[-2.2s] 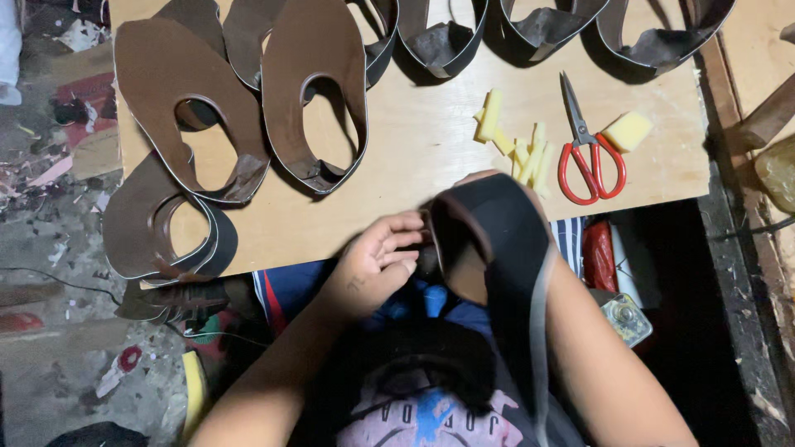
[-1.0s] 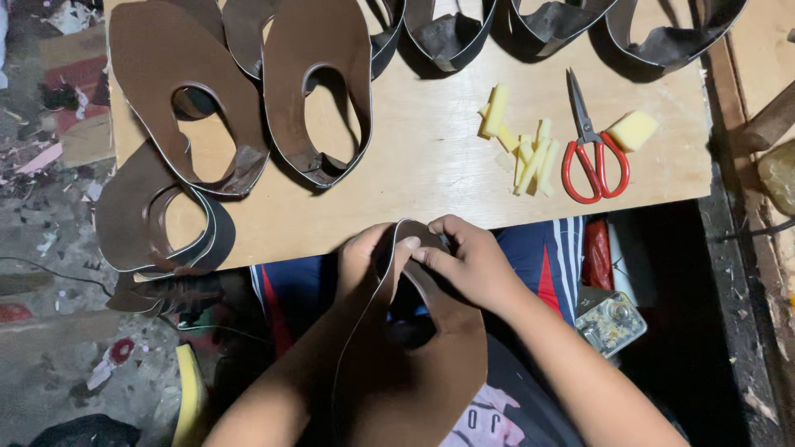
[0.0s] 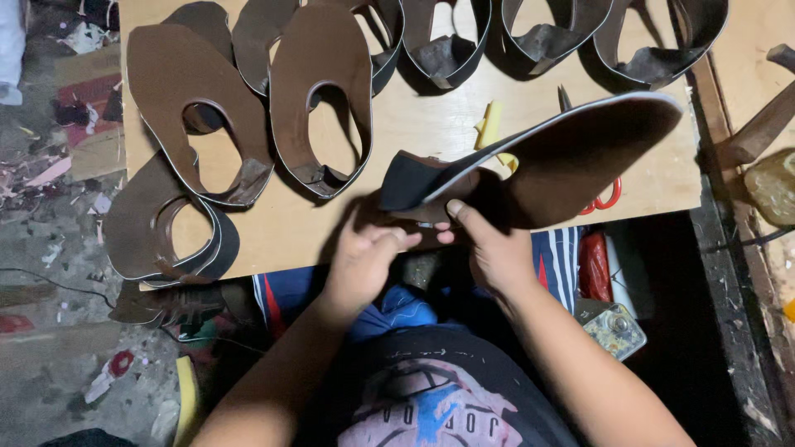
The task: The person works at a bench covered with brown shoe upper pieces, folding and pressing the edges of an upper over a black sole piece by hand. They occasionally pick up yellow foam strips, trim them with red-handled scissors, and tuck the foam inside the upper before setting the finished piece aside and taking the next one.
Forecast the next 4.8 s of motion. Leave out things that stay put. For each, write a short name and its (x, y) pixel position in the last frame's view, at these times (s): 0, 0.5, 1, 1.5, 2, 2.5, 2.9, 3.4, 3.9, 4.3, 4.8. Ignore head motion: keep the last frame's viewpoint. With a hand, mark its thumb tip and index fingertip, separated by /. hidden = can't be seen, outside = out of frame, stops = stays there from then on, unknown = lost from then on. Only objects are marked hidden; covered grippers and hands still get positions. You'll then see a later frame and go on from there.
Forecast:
black shoe upper with brown lining: (534, 164) (419, 196) (511, 291) (539, 160) (413, 150) (473, 149) (434, 202) (398, 345) (441, 343) (417, 347) (421, 340)
left hand: (400, 229)/(406, 202) (393, 204)/(383, 185) (412, 239)/(408, 223) (411, 229)/(415, 205) (404, 215)/(412, 220) (409, 214)/(423, 211) (396, 220)/(409, 212) (411, 244)/(420, 225) (409, 249)/(422, 244) (390, 251)/(410, 243) (420, 252)/(420, 246)
right hand: (456, 212)/(456, 201) (433, 211)/(441, 192) (433, 237)/(432, 234) (444, 222)/(459, 230) (464, 260)/(463, 222) (439, 293)/(441, 263) (487, 345)/(481, 316) (441, 252)/(445, 242) (443, 254)/(446, 234) (451, 254)/(449, 239) (456, 256)/(449, 244)

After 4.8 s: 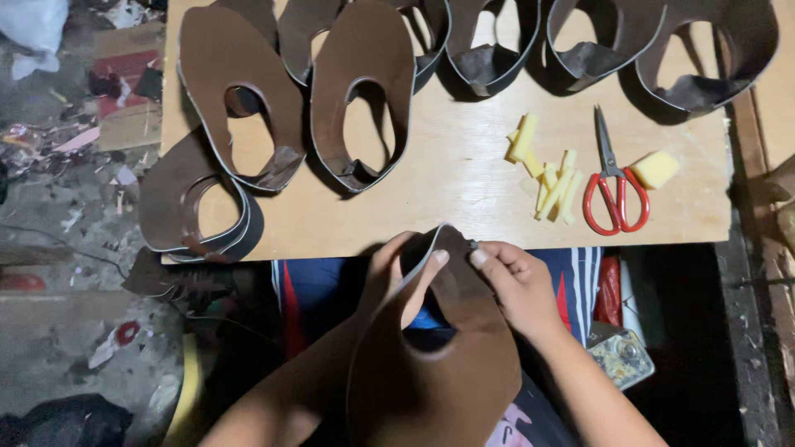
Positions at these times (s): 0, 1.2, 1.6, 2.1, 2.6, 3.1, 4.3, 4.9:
black shoe upper with brown lining: (432, 341) (183, 186) (157, 187) stops
black shoe upper with brown lining: hidden hidden outside outside (455, 41) (406, 125) (482, 287) (466, 282)
red-handled scissors: (611, 175) (611, 175) (611, 175) (611, 175) (611, 175) (611, 175) (461, 283) (454, 284)
left hand: (440, 255)/(440, 248) (254, 274)/(232, 261) (332, 286)/(328, 278) (356, 248)/(352, 242) (380, 260)/(374, 246) (427, 251)/(403, 205) (412, 255)/(390, 212) (403, 258)/(385, 204)
right hand: (473, 263)/(467, 250) (220, 254)/(216, 225) (415, 78)/(415, 44) unknown

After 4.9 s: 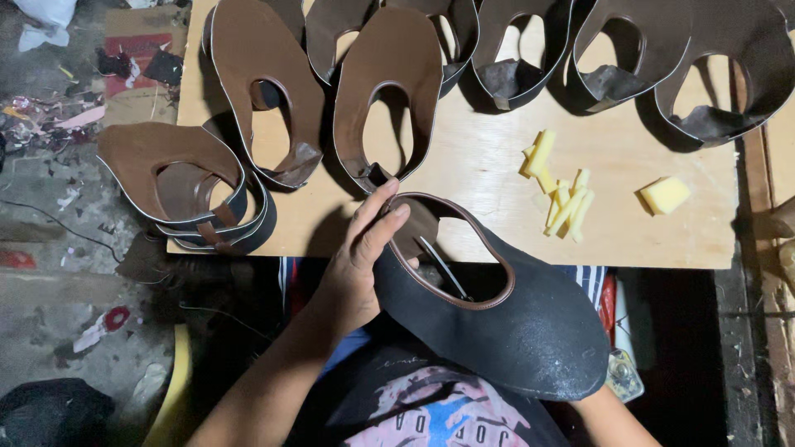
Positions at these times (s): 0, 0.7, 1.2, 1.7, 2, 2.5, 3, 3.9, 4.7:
black shoe upper with brown lining: (491, 298) (441, 238) (375, 156) (428, 301) (383, 311) (415, 315) (401, 302) (373, 251) (396, 270)
red-handled scissors: (465, 296) (505, 301) (621, 199) stops
yellow foam strip: (539, 153) (539, 153) (539, 153) (539, 153) (539, 153) (539, 153) (539, 153) (478, 208) hidden
left hand: (414, 265)/(404, 210) (388, 249)/(362, 199) (406, 260)/(382, 218) (436, 290)/(444, 264) (452, 284)/(446, 267) (443, 266)/(442, 257) (442, 287)/(439, 263) (427, 227)/(426, 199) (425, 264)/(431, 238)
right hand: (483, 322)/(495, 280) (515, 316)/(514, 293) (603, 222)/(628, 218) (474, 258)/(473, 248) (456, 260)/(472, 261) (459, 255)/(463, 239) (448, 263)/(457, 243) (481, 206)/(480, 203) (435, 243)/(447, 236)

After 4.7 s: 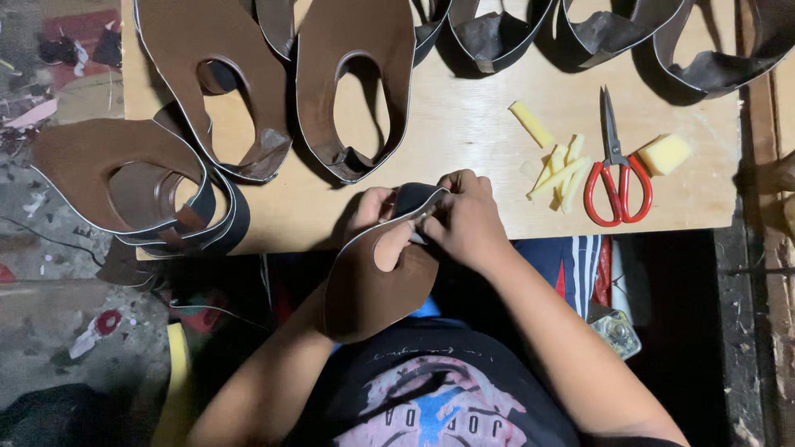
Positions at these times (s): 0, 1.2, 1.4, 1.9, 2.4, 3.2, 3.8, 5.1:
black shoe upper with brown lining: (383, 263) (380, 249) (366, 246) (384, 269) (391, 282) (386, 311) (423, 305) (335, 293)
left hand: (415, 251)/(419, 223) (430, 252)/(423, 203) (417, 240)/(414, 206) (424, 251)/(432, 215) (422, 258)/(429, 234) (423, 289)/(430, 261) (404, 253)/(423, 236) (425, 263)/(440, 245)
right hand: (425, 223)/(437, 215) (422, 210)/(430, 204) (419, 212)/(423, 202) (425, 226)/(438, 213) (425, 239)/(436, 223) (434, 257)/(427, 247) (428, 257)/(440, 248) (420, 275)/(444, 243)

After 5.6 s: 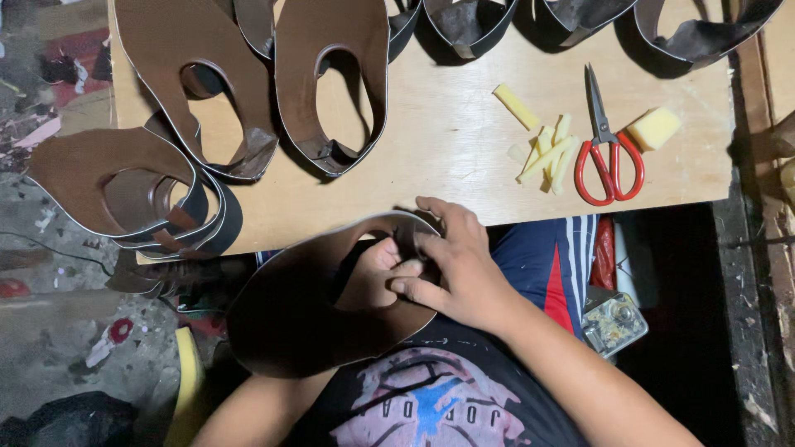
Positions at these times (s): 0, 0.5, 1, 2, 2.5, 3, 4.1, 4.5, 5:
black shoe upper with brown lining: (333, 296) (379, 307) (389, 305) (395, 298) (399, 296) (391, 297) (400, 299) (401, 309) (406, 307)
left hand: (424, 259)/(439, 236) (420, 287)/(435, 251) (419, 260)/(438, 229) (375, 178)/(390, 170) (365, 182)/(375, 173) (380, 190)/(378, 170) (354, 189)/(364, 186) (395, 205)/(392, 204) (396, 210)/(400, 200)
right hand: (403, 287)/(411, 246) (425, 249)/(448, 249) (428, 247)/(435, 222) (418, 219)/(433, 201) (407, 220)/(423, 196) (402, 218)/(411, 196) (404, 219)/(428, 220) (409, 217)/(422, 212) (420, 235)/(425, 226)

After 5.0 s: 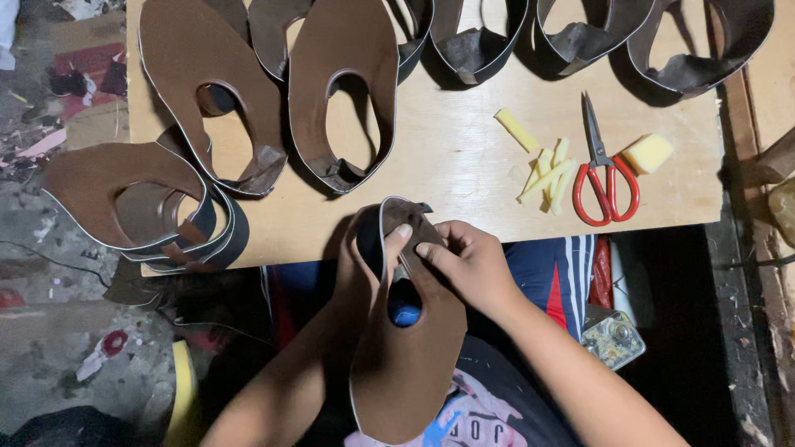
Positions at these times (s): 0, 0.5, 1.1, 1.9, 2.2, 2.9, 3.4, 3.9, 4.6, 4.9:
black shoe upper with brown lining: (407, 323) (416, 319) (419, 323) (397, 297) (414, 289) (472, 211) (499, 184) (521, 130) (499, 188) (536, 164)
left hand: (399, 227)/(403, 217) (387, 222)/(397, 214) (416, 243)/(417, 254) (418, 255)/(424, 232) (411, 254)/(419, 231) (443, 235)/(438, 198) (410, 209)/(410, 170) (427, 255)/(417, 182) (455, 308)/(438, 288) (419, 272)/(421, 241)
right hand: (422, 251)/(426, 243) (430, 248)/(442, 242) (428, 254)/(436, 258) (434, 254)/(434, 247) (439, 248)/(437, 248) (460, 205)/(473, 190) (465, 194)/(467, 186) (469, 198)/(463, 192) (491, 272)/(469, 248) (477, 286)/(466, 267)

